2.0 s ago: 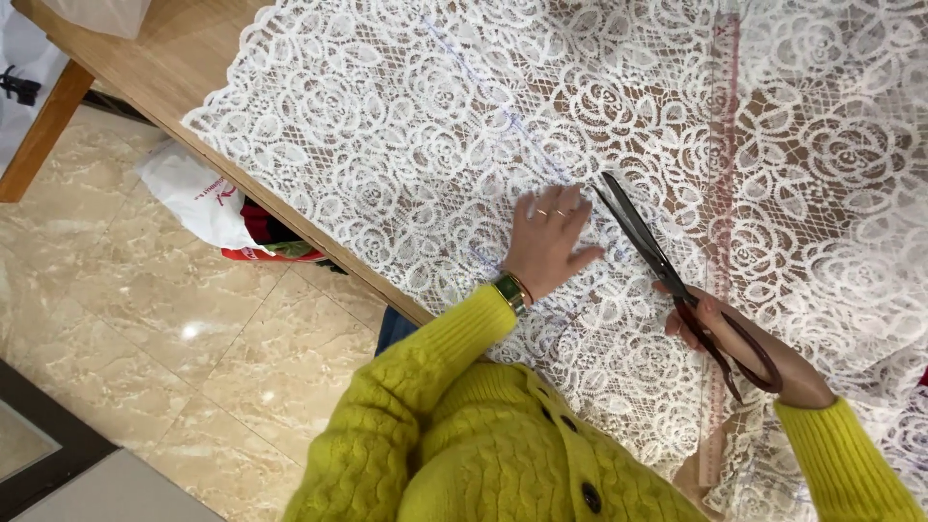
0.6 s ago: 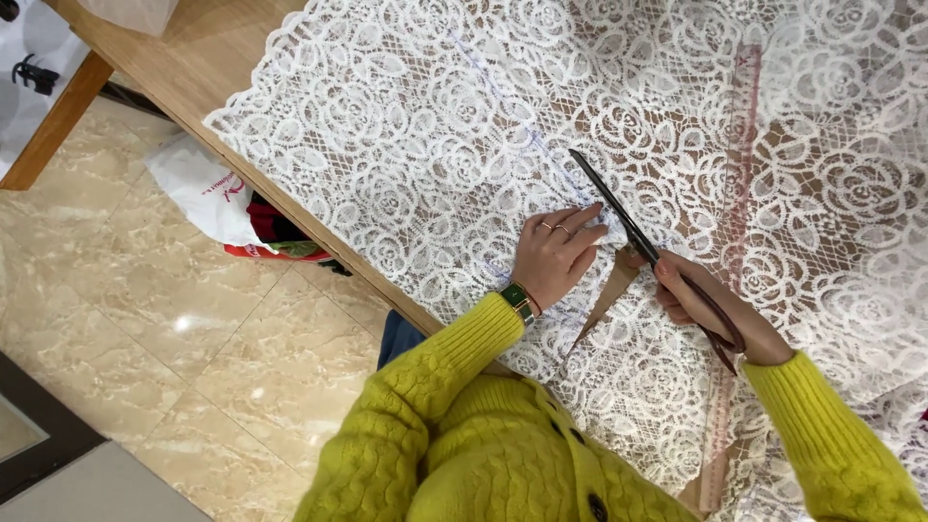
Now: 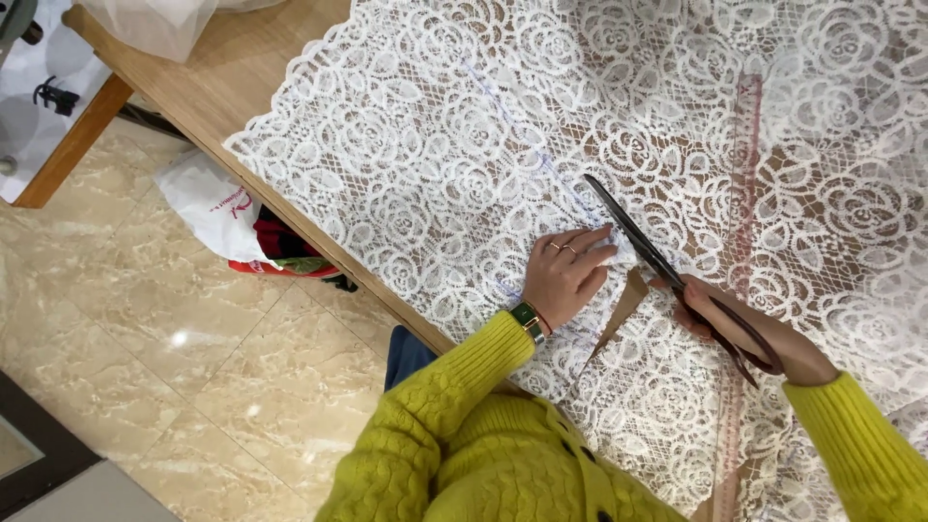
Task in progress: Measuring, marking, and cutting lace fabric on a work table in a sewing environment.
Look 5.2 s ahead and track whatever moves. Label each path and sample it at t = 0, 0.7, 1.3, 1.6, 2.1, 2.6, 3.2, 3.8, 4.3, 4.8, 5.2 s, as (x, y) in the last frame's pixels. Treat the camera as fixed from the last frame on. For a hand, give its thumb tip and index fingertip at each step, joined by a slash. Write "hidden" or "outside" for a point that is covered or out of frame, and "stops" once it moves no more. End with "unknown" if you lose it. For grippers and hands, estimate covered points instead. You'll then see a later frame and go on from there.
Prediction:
large dark-handled scissors: (673, 281) (623, 217) (620, 214) (617, 209) (606, 214) (603, 209) (605, 213) (602, 215) (607, 211) (589, 181) (583, 179)
left hand: (607, 262)/(614, 247) (600, 258)/(615, 246) (567, 212)/(568, 195) (414, 135)/(407, 114) (364, 15)/outside outside outside outside outside (460, 104)/(470, 53) (456, 101)/(467, 49)
right hand: (682, 291)/(638, 284) (621, 223)/(611, 236) (619, 226)/(606, 226) (612, 226)/(602, 236) (586, 241)/(604, 221) (579, 234)/(600, 216) (586, 237)/(603, 223) (586, 242)/(600, 227) (588, 235)/(601, 223) (588, 198)/(589, 183) (584, 195)/(566, 198)

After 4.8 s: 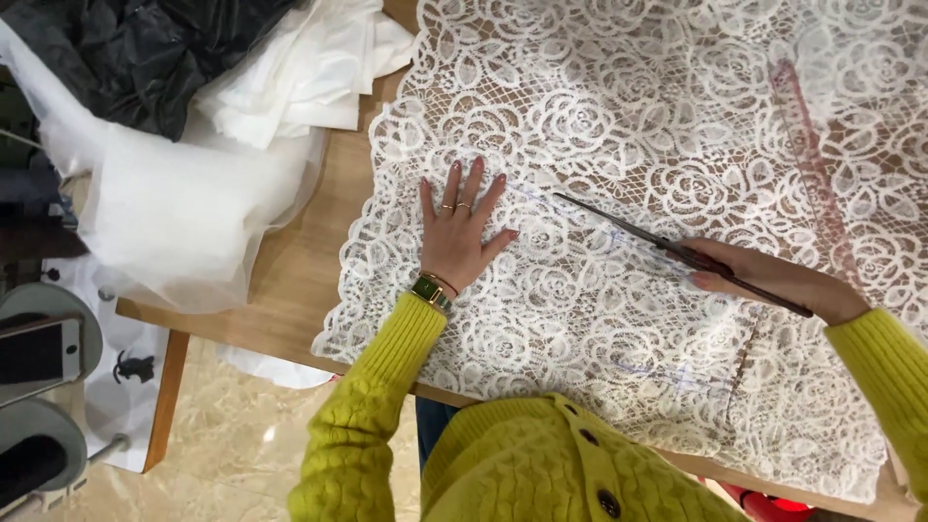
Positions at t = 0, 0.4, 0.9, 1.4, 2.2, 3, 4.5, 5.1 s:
large dark-handled scissors: (677, 251) (666, 248) (647, 233) (627, 222) (577, 193) (513, 166) (841, 359) (884, 361)
left hand: (518, 229)/(503, 175) (514, 231)/(501, 175) (465, 179)/(439, 129) (462, 178)/(439, 128) (464, 176)/(417, 126) (464, 174)/(415, 132) (471, 182)/(428, 136) (680, 431)/(695, 384)
right hand: (693, 279)/(670, 244) (680, 269)/(653, 267) (659, 261)/(628, 245) (640, 244)/(612, 249) (591, 214)/(566, 204) (507, 177)/(524, 202) (800, 384)/(844, 384) (853, 401)/(902, 383)

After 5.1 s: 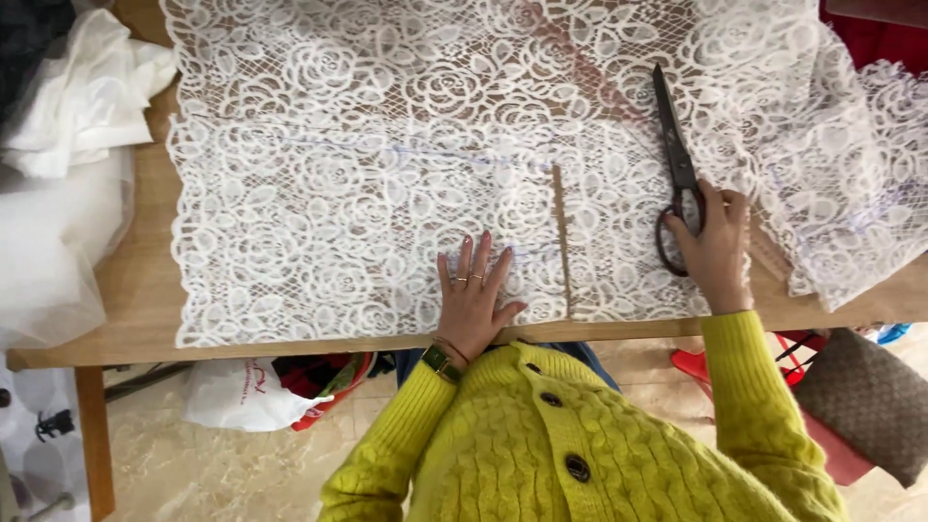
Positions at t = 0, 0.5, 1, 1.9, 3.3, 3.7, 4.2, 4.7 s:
large dark-handled scissors: (680, 168) (694, 137) (700, 145) (700, 145) (702, 137) (693, 145) (652, 163) (845, 112)
small rectangular white lace piece: (370, 239) (374, 241) (391, 243) (537, 217) outside stops
large white lace fabric: (529, 65) (529, 65) (529, 65) (529, 65) (529, 65) (531, 41) (509, 48) (466, 67)
long translucent pink ruler: (650, 130) (650, 130) (650, 130) (650, 130) (650, 130) (638, 102) (597, 119) (788, 63)
left hand: (527, 302)/(510, 249) (535, 341)/(509, 278) (225, 273)/(173, 272) (602, 327)/(591, 255) (594, 170)/(561, 124) (574, 177)/(547, 129) (528, 195)/(499, 147) (434, 202)/(399, 163)
right hand: (672, 216)/(703, 181) (688, 184)/(722, 150) (559, 251)/(571, 214) (601, 267)/(596, 260) (708, 210)/(730, 156) (704, 212)/(728, 182) (666, 228)/(689, 201) (818, 189)/(841, 167)

